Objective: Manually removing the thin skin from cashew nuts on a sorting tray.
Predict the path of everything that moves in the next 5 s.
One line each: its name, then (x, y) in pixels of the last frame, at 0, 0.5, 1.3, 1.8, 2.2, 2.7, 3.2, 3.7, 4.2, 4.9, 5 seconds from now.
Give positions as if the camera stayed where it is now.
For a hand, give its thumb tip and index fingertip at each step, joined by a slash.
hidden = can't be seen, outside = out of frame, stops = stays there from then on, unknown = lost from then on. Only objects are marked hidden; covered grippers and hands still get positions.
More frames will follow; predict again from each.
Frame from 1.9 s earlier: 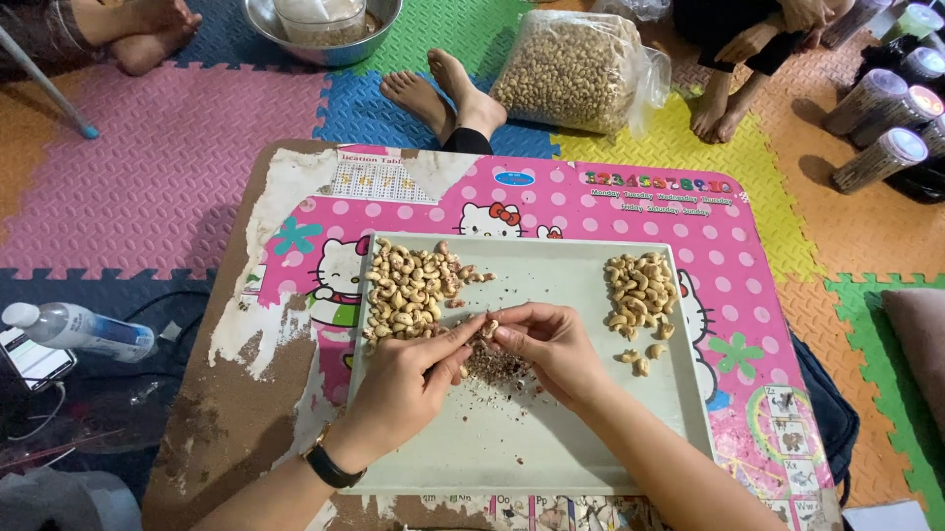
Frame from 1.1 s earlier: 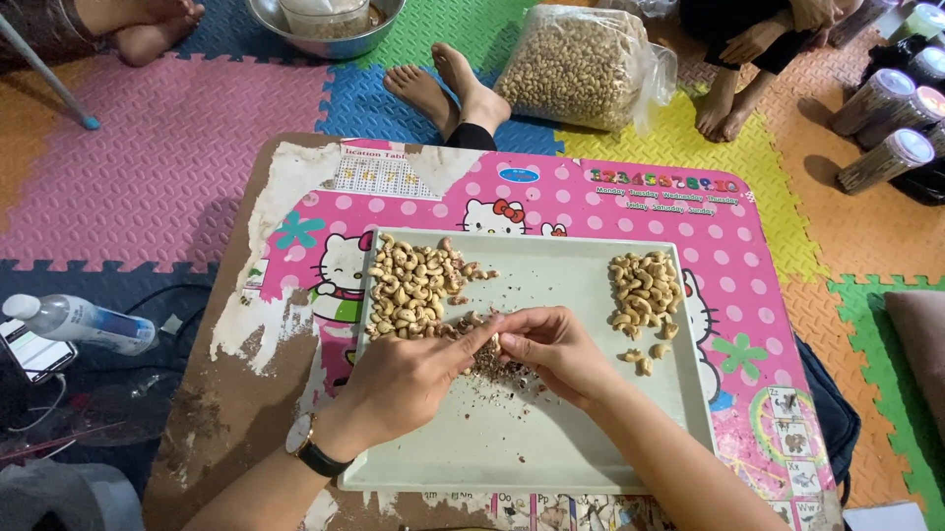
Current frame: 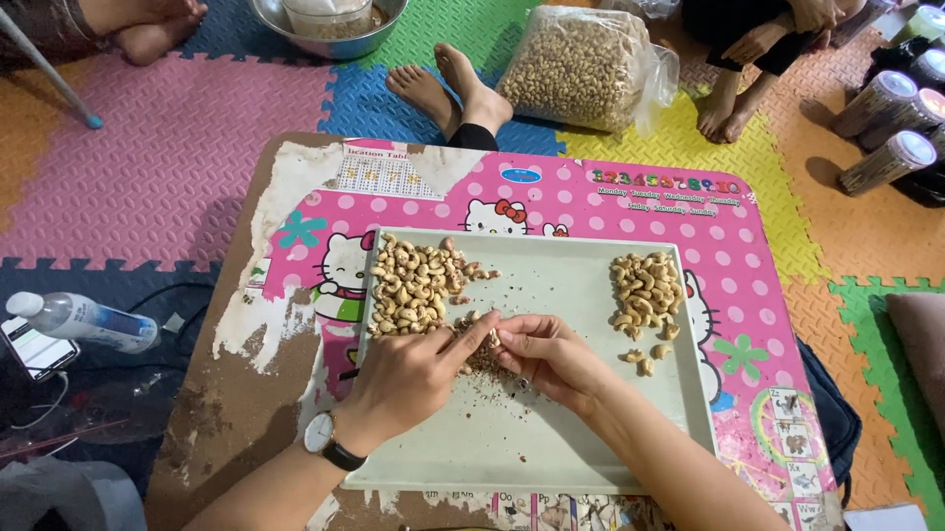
left hand: (449, 349)/(493, 307) (466, 350)/(490, 311) (462, 356)/(489, 310) (447, 350)/(482, 304) (458, 344)/(474, 306) (463, 353)/(492, 300) (462, 359)/(497, 308) (455, 353)/(497, 306) (444, 350)/(494, 308) (463, 348)/(486, 309) (462, 345)/(479, 307)

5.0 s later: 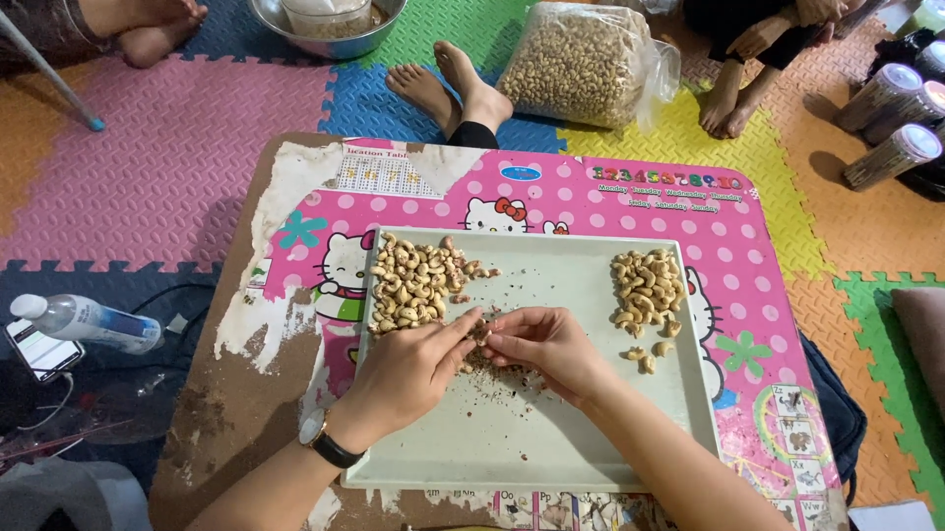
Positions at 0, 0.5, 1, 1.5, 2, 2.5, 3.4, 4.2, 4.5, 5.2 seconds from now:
small dark peeling knife: hidden (466, 359) hidden hidden hidden (452, 345) (457, 355) (448, 353) hidden hidden
left hand: (462, 346)/(478, 307) (469, 359)/(502, 314) (468, 359)/(501, 314) (455, 351)/(498, 316) (452, 351)/(493, 317) (451, 346)/(483, 309) (459, 355)/(466, 350) (472, 353)/(483, 330) (466, 356)/(495, 314) (460, 352)/(491, 320)
right hand: (496, 343)/(489, 332) (505, 341)/(493, 330) (505, 343)/(493, 332) (503, 342)/(491, 333) (503, 342)/(492, 333) (498, 350)/(490, 337) (603, 300)/(596, 277) (500, 353)/(488, 344) (511, 338)/(504, 330) (508, 346)/(494, 324)

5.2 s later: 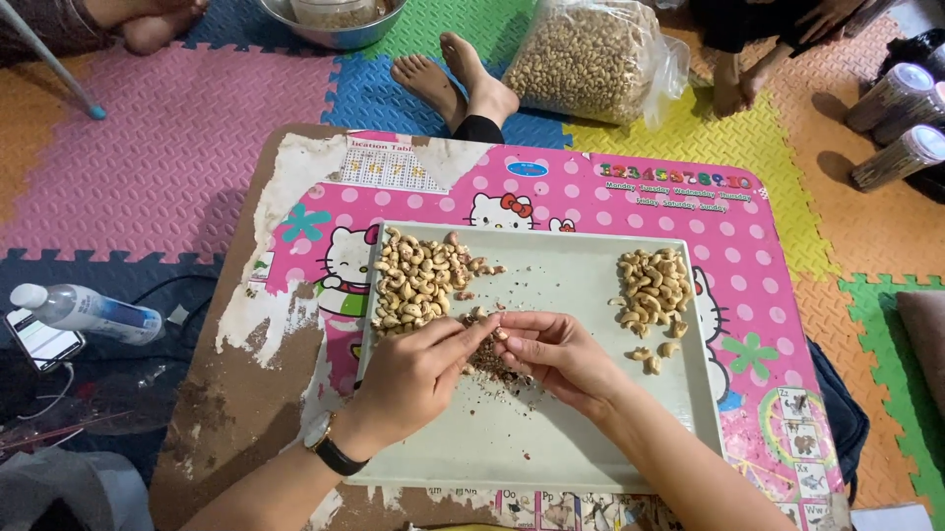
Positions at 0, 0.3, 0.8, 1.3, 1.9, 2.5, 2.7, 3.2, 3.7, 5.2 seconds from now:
right hand: (512, 343)/(498, 320) (511, 345)/(497, 319) (512, 343)/(499, 320) (511, 342)/(499, 322) (510, 344)/(500, 322) (511, 344)/(502, 320) (511, 344)/(501, 314) (509, 348)/(505, 322) (508, 347)/(506, 320) (498, 362)/(491, 330)

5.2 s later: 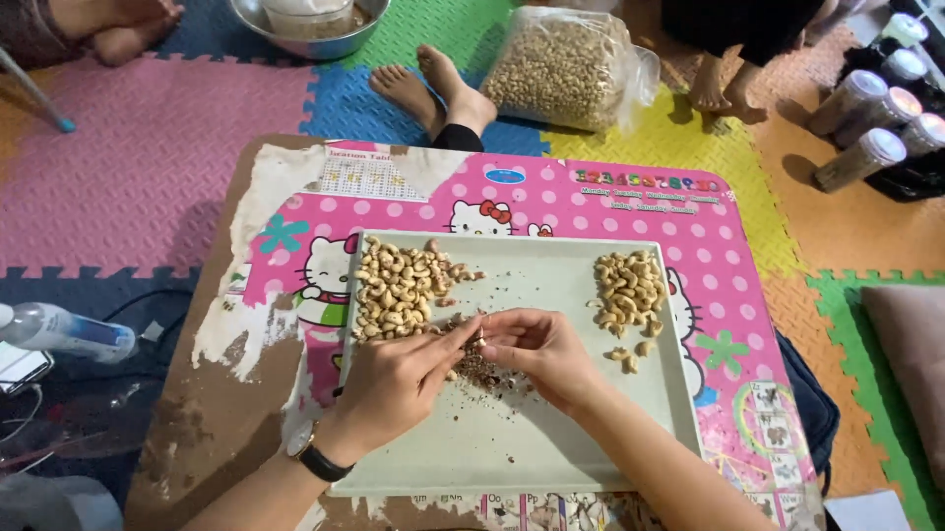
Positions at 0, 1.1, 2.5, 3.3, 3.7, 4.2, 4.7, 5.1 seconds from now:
left hand: (449, 355)/(476, 314) (446, 355)/(483, 318) (445, 354)/(486, 323) (449, 358)/(487, 323) (440, 355)/(472, 316) (459, 352)/(466, 338) (458, 351)/(465, 336) (454, 349)/(462, 331)

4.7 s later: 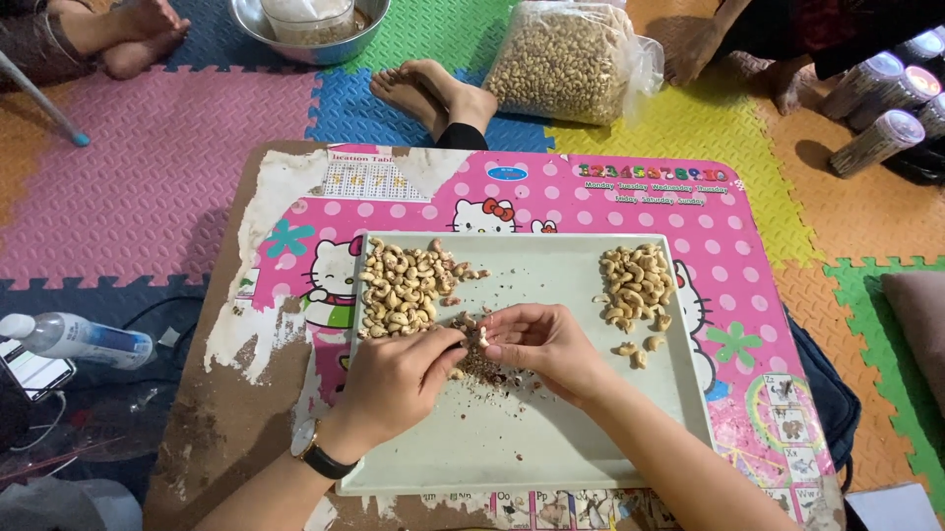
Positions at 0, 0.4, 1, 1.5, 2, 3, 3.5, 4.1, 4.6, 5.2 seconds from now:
left hand: (454, 350)/(462, 334) (451, 348)/(458, 330) (451, 348)/(458, 333) (451, 346)/(458, 330) (455, 351)/(460, 340) (454, 342)/(465, 315) (455, 350)/(477, 308) (445, 353)/(481, 317) stops

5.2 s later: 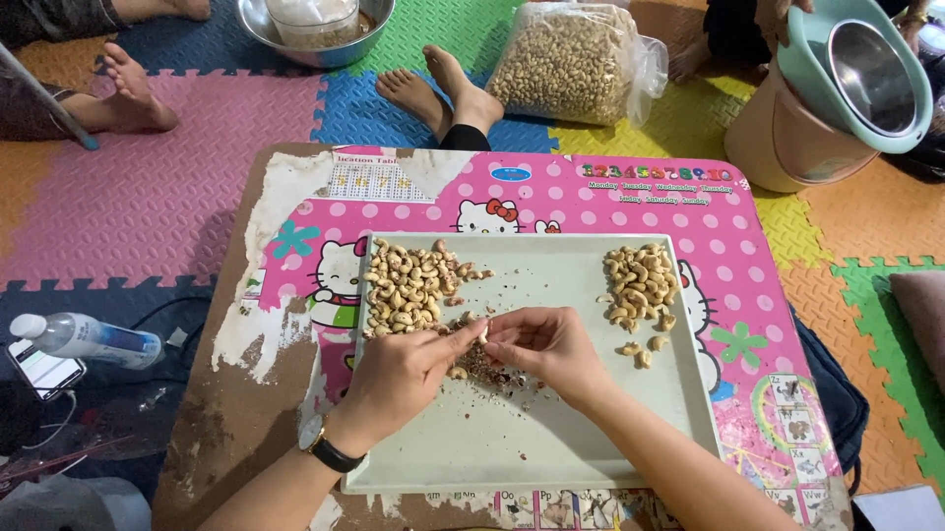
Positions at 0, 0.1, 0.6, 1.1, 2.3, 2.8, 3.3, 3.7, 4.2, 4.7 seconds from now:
small dark peeling knife: (453, 353) (454, 353) (456, 352) hidden (442, 354) (451, 356) (444, 353) (447, 354) (437, 344) (427, 336)
left hand: (453, 351)/(485, 320) (448, 354)/(484, 321) (461, 354)/(484, 315) (447, 353)/(484, 315) (454, 355)/(486, 324) (461, 353)/(485, 320) (460, 357)/(483, 323) (462, 355)/(486, 319) (459, 346)/(461, 337) (451, 332)/(453, 309)
right hand: (494, 354)/(486, 331) (493, 355)/(485, 332) (498, 349)/(486, 328) (498, 345)/(485, 329) (496, 352)/(485, 330) (494, 356)/(483, 333) (497, 354)/(485, 335) (498, 350)/(484, 333) (494, 350)/(488, 341) (566, 312)/(565, 299)

